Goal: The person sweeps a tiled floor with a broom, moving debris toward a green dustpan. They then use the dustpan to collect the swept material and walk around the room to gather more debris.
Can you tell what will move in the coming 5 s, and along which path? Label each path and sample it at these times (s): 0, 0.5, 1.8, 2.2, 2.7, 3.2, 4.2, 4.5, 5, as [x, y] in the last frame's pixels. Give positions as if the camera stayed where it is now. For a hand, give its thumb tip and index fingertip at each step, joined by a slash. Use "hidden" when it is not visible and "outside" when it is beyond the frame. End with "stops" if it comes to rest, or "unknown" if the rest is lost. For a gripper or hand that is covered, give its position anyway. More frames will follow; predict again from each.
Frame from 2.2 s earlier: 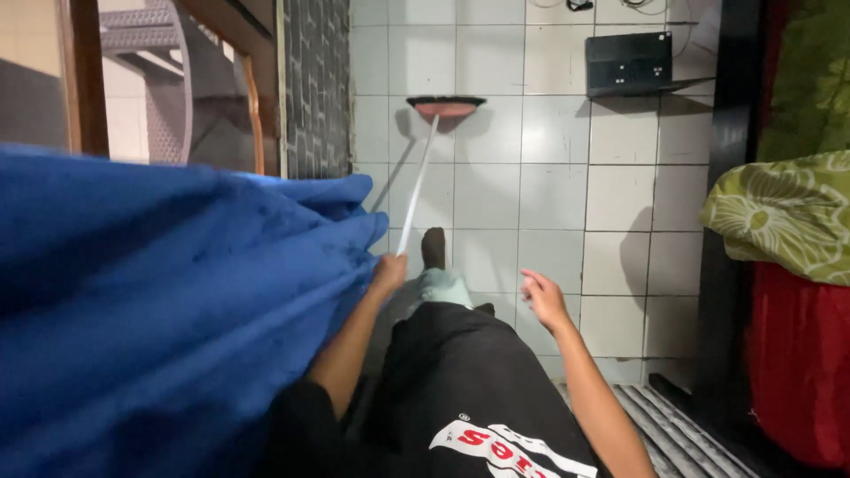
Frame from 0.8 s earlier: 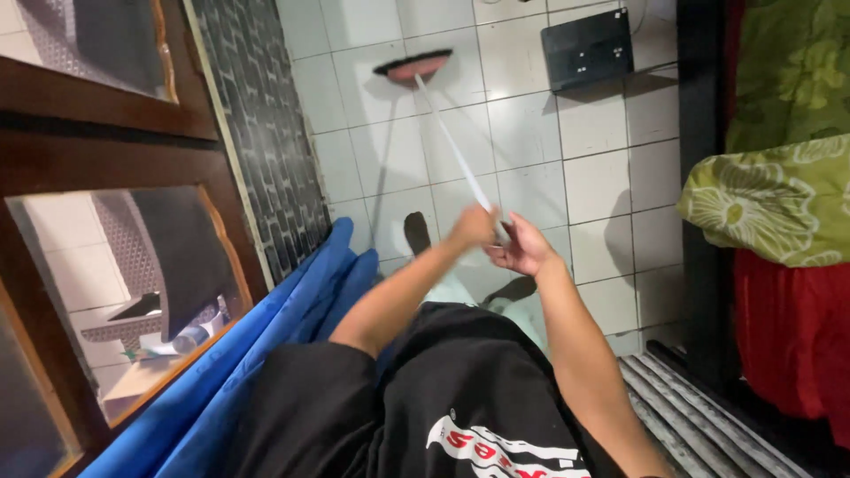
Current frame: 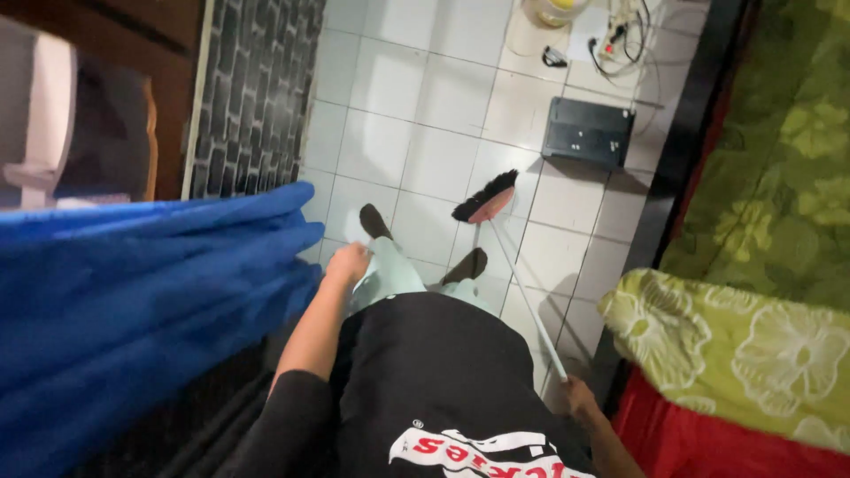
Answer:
pink broom with black bristles and white handle: [521, 285] [481, 159] [312, 76] [282, 136] [251, 150] [293, 2] [397, 159] [403, 193] [437, 23]
left hand: [368, 252]/[362, 257] [355, 352]/[354, 344] [308, 137]/[310, 149] [238, 196]/[251, 210] [205, 205]/[209, 215] [236, 49]/[240, 62] [332, 107]/[344, 115] [320, 85]/[330, 93] outside
right hand: [561, 378]/[558, 378] [513, 210]/[518, 220] [312, 142]/[313, 146] [394, 265]/[398, 266] [386, 262]/[393, 265] [372, 154]/[372, 157] [384, 237]/[394, 231] [378, 276]/[376, 290] [419, 109]/[424, 128]

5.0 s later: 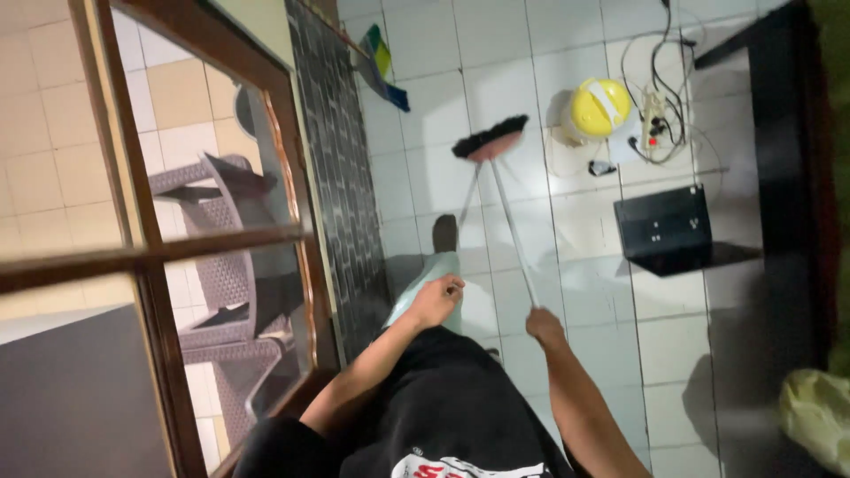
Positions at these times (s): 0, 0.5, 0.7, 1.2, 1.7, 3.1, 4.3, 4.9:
pink broom with black bristles and white handle: [509, 219] [496, 148] [503, 209] [488, 284] [453, 122] outside outside outside
left hand: [460, 294]/[463, 287] [440, 252]/[444, 249] [460, 272]/[462, 263] [448, 308]/[452, 301] [413, 209]/[418, 207] [542, 43]/[539, 55] outside outside
right hand: [530, 311]/[535, 318] [524, 226]/[525, 246] [535, 305]/[534, 320] [498, 377]/[501, 390] [440, 199]/[439, 210] [546, 57]/[544, 77] [543, 86]/[554, 58] [689, 40]/[692, 68]

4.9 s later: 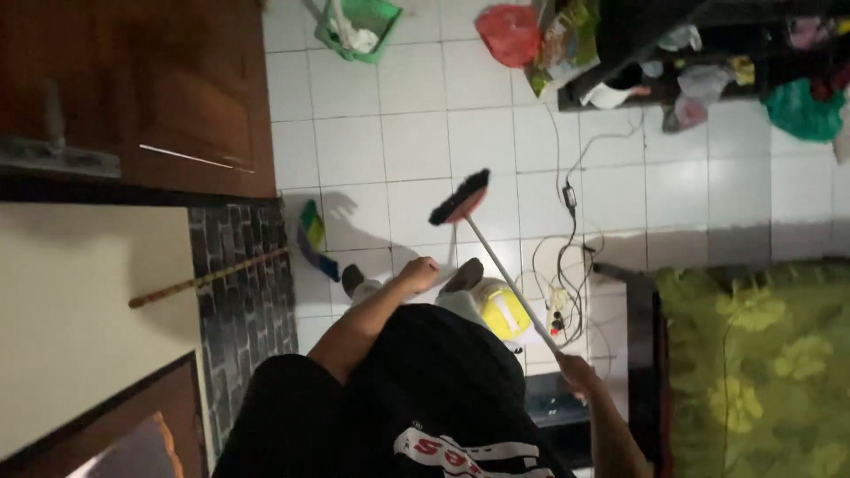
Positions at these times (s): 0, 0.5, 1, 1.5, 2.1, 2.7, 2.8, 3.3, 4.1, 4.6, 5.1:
pink broom with black bristles and white handle: [511, 281] [468, 207] [358, 167] [438, 142] [429, 71] [400, 220] [401, 239] [404, 324] [405, 151] [437, 105] [406, 127]
left hand: [435, 270]/[439, 272] [448, 263]/[448, 249] [405, 204]/[404, 183] [493, 162]/[480, 175] [448, 146]/[450, 143] [410, 300]/[408, 296] [401, 317]/[410, 320] [336, 278]/[358, 280] outside outside outside
right hand: [556, 351]/[558, 372] [530, 270]/[531, 272] [419, 202]/[428, 205] [511, 191]/[511, 201] [438, 149]/[434, 156] [405, 294]/[396, 307] [400, 320]/[394, 337] [402, 433]/[398, 426] [388, 238]/[387, 252] [385, 146]/[392, 163] [362, 186]/[380, 183]

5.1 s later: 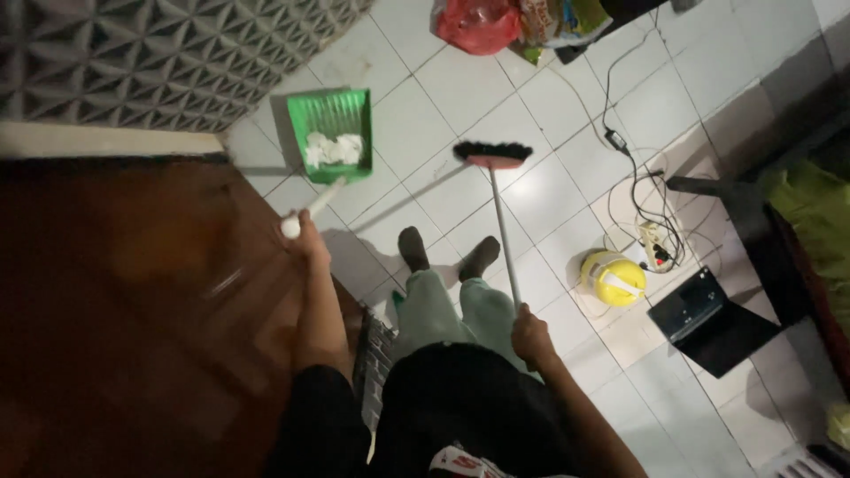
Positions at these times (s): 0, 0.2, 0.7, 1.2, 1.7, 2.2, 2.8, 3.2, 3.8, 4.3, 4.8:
pink broom with black bristles and white handle: [505, 239] [517, 258] [475, 237] [575, 278] [564, 235] [479, 256] [489, 311] [459, 237] [428, 248] [518, 305] [532, 295]
green dustpan with long white handle: [332, 137] [342, 183] [363, 261] [394, 251] [417, 234] [416, 226] [416, 221] [375, 218] [330, 239] [349, 217] [388, 207]
left hand: [307, 216]/[292, 219] [300, 272]/[289, 281] [363, 389]/[347, 399] [384, 347]/[371, 351] [419, 282]/[416, 278] [442, 256]/[437, 255] [420, 267]/[415, 263] [319, 289]/[316, 284] [211, 288]/[221, 285] [277, 264]/[292, 256] [373, 257]/[380, 252]
right hand: [514, 326]/[520, 308] [545, 340]/[547, 321] [546, 282]/[528, 268] [647, 343]/[625, 322] [576, 325]/[577, 313] [463, 341]/[467, 354] [523, 411]/[514, 422] [476, 322]/[487, 322] [487, 312]/[490, 306] [569, 391]/[573, 390] [520, 397]/[524, 390]

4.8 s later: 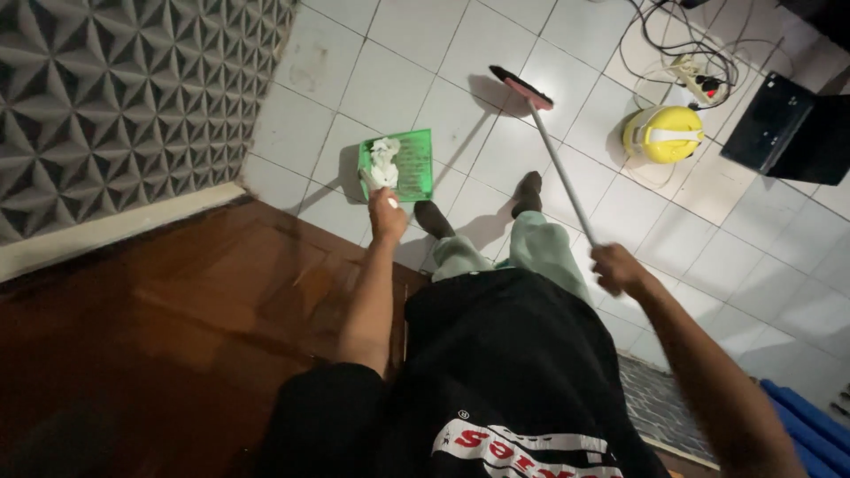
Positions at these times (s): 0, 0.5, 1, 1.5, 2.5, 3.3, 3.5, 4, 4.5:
pink broom with black bristles and white handle: [562, 175] [470, 181] [458, 210] [480, 176] [552, 202] [459, 204] [446, 215] [519, 206] [418, 208]
green dustpan with long white handle: [396, 167] [403, 166] [406, 170] [388, 183] [375, 186] [391, 169] [394, 168] [387, 172] [356, 176]
left hand: [392, 209]/[396, 202] [424, 201]/[426, 190] [423, 206]/[419, 197] [331, 245]/[325, 241] [351, 221]/[355, 221] [409, 189]/[411, 188] [413, 190]/[417, 190] [375, 204]/[380, 203] [373, 201]/[377, 201]
right hand: [592, 278]/[593, 270] [473, 264]/[472, 256] [508, 288]/[496, 278] [551, 282]/[560, 301] [625, 281]/[632, 293] [463, 289]/[473, 285] [467, 272]/[472, 276] [565, 288]/[563, 298] [433, 269]/[435, 281]

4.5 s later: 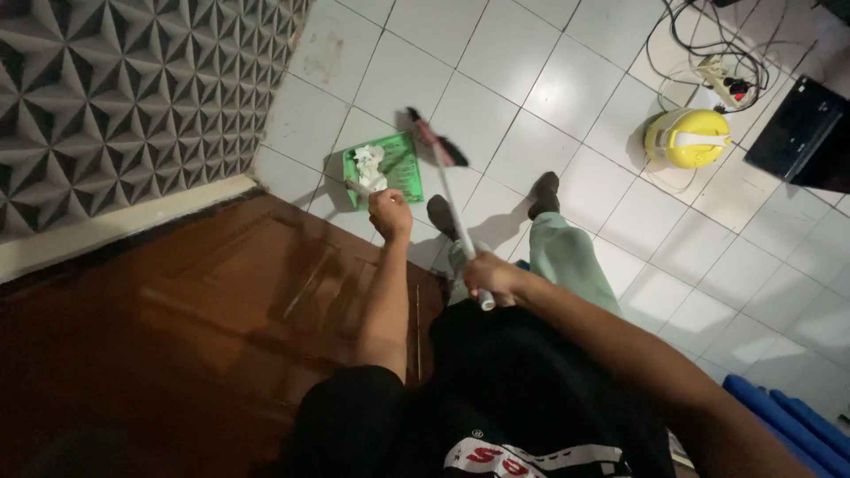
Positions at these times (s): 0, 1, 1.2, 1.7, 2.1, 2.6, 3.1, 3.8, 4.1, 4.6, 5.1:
pink broom with black bristles and white handle: [453, 210] [454, 215] [405, 220] [448, 199] [416, 213] [399, 227] outside outside outside outside outside
green dustpan with long white handle: [381, 173] [367, 185] [365, 186] [365, 198] [378, 199] [375, 180] [349, 121] [341, 67] stops
left hand: [397, 199]/[402, 199] [363, 213]/[370, 212] [368, 213]/[374, 212] [337, 252]/[340, 249] [351, 237]/[356, 236] [355, 234]/[347, 238] [367, 147]/[352, 155] [307, 89]/[291, 96] [69, 44]/[95, 69] outside outside
right hand: [466, 275]/[468, 287] [470, 281]/[471, 286] [449, 288]/[454, 292] [504, 281]/[503, 297] [448, 290]/[456, 285] [498, 305]/[495, 294] [355, 27]/[341, 42] outside outside [588, 46]/[587, 59] [648, 57]/[636, 73]

